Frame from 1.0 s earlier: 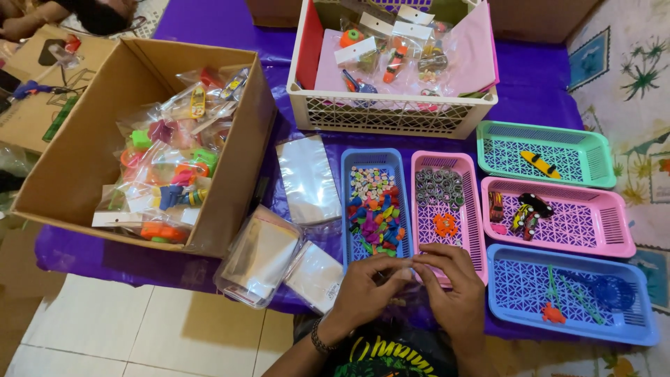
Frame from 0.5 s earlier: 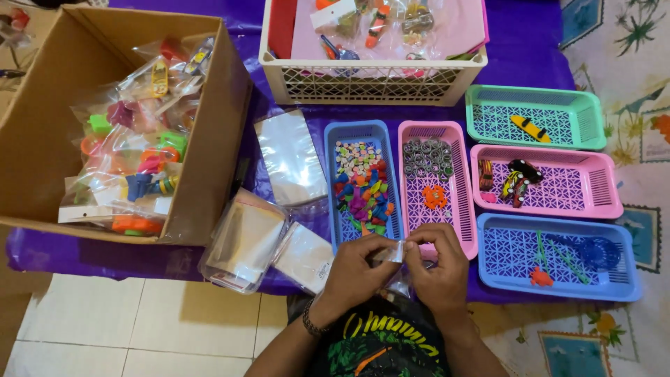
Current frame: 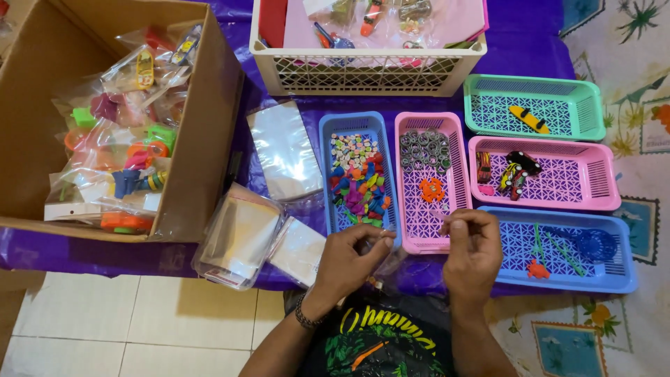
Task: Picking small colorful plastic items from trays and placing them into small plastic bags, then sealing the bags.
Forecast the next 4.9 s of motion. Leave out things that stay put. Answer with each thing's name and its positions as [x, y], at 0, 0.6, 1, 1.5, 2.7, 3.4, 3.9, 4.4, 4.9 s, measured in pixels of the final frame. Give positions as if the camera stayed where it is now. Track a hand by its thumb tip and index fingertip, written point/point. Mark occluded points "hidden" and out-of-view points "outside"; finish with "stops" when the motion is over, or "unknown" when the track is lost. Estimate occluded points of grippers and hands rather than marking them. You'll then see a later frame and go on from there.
small clear plastic bag with beads: [379, 272] [372, 248] [375, 248] [377, 246] [370, 249] [375, 253] [397, 264] [404, 261] [400, 259]
left hand: [393, 245]/[392, 235] [373, 223]/[374, 213] [376, 224]/[377, 216] [377, 221]/[379, 215] [376, 224]/[370, 212] [375, 228]/[376, 221] [389, 234]/[386, 223] [390, 240]/[387, 215] [382, 231]/[385, 223]
right hand: [457, 219]/[454, 221] [423, 269]/[410, 264] [408, 280]/[399, 272] [435, 280]/[413, 274] [421, 294]/[432, 267] [439, 277]/[429, 267] [424, 241]/[423, 244] [445, 232]/[442, 237] [434, 239]/[440, 224]

